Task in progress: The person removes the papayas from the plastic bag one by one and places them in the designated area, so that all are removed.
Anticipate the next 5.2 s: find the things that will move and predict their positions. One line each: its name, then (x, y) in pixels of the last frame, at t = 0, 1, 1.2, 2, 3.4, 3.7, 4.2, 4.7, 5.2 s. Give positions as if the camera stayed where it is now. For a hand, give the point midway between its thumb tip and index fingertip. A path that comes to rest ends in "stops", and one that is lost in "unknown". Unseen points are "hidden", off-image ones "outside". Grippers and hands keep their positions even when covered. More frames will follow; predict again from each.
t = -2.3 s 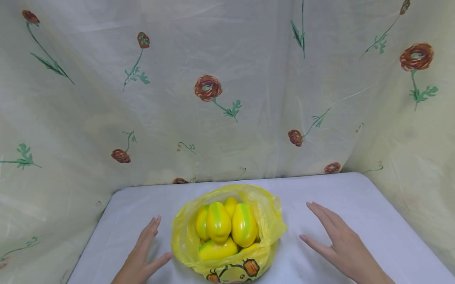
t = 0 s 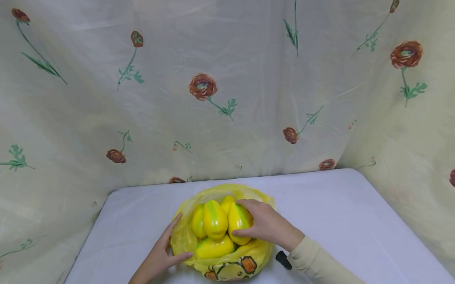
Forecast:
yellow-green papaya: (240, 223) (240, 223) (240, 222) (241, 221) (274, 208) (282, 207) (293, 210) (296, 218) (296, 220)
right hand: (239, 212) (238, 213) (238, 213) (241, 211) (273, 199) (282, 198) (291, 200) (292, 207) (292, 209)

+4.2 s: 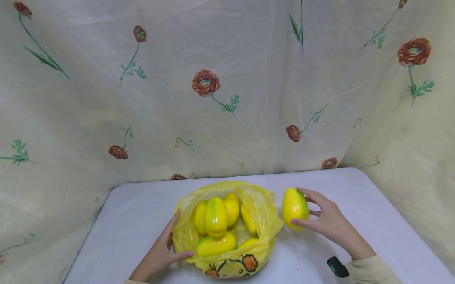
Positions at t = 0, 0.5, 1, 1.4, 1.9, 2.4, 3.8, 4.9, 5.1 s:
yellow-green papaya: (296, 209) (298, 217) (298, 219) (298, 218) (298, 218) (297, 216) hidden (299, 218) (299, 218)

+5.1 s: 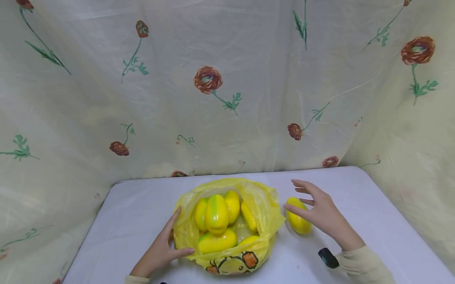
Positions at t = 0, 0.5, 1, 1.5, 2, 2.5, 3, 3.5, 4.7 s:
yellow-green papaya: (217, 215) (217, 215) (217, 215) (217, 215) (217, 215) (217, 215) (217, 215) (216, 215) (226, 210)
right hand: (289, 189) (274, 188) (254, 191) (237, 196) (226, 197) (218, 200) (217, 202) (217, 202) (226, 199)

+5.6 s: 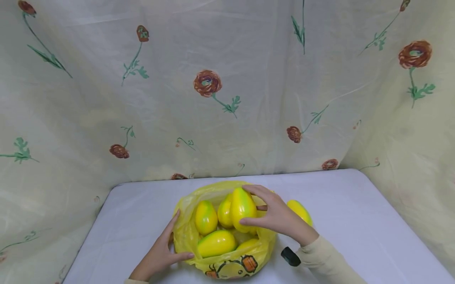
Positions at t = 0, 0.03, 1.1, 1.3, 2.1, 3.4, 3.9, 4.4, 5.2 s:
yellow-green papaya: (244, 210) (245, 210) (274, 207) (280, 208) (299, 209) (325, 213) (324, 221) (321, 225) (320, 223)
right hand: (245, 198) (246, 198) (275, 197) (281, 198) (299, 199) (322, 202) (319, 209) stops

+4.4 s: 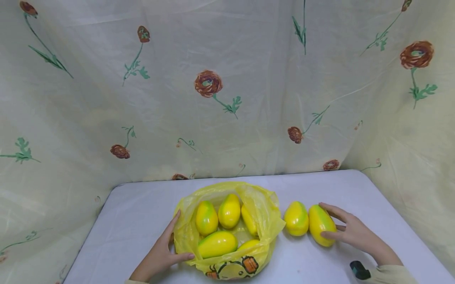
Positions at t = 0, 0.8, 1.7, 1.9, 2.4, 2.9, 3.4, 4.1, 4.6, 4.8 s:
right hand: (317, 212) (317, 211) (320, 202) (324, 194) (318, 188) (301, 187) (281, 188) (257, 191) (246, 195) (242, 196)

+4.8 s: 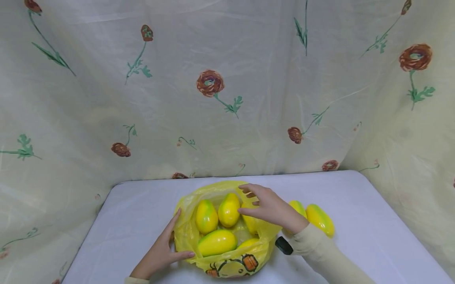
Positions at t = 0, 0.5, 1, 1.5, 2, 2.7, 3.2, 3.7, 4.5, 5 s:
yellow-green papaya: (229, 211) (229, 211) (229, 211) (228, 210) (228, 209) (227, 209) (229, 209) (235, 209) (244, 215) (258, 221)
right hand: (242, 195) (234, 198) (230, 198) (227, 199) (225, 201) (226, 200) (229, 200) (234, 201) (244, 207) (259, 213)

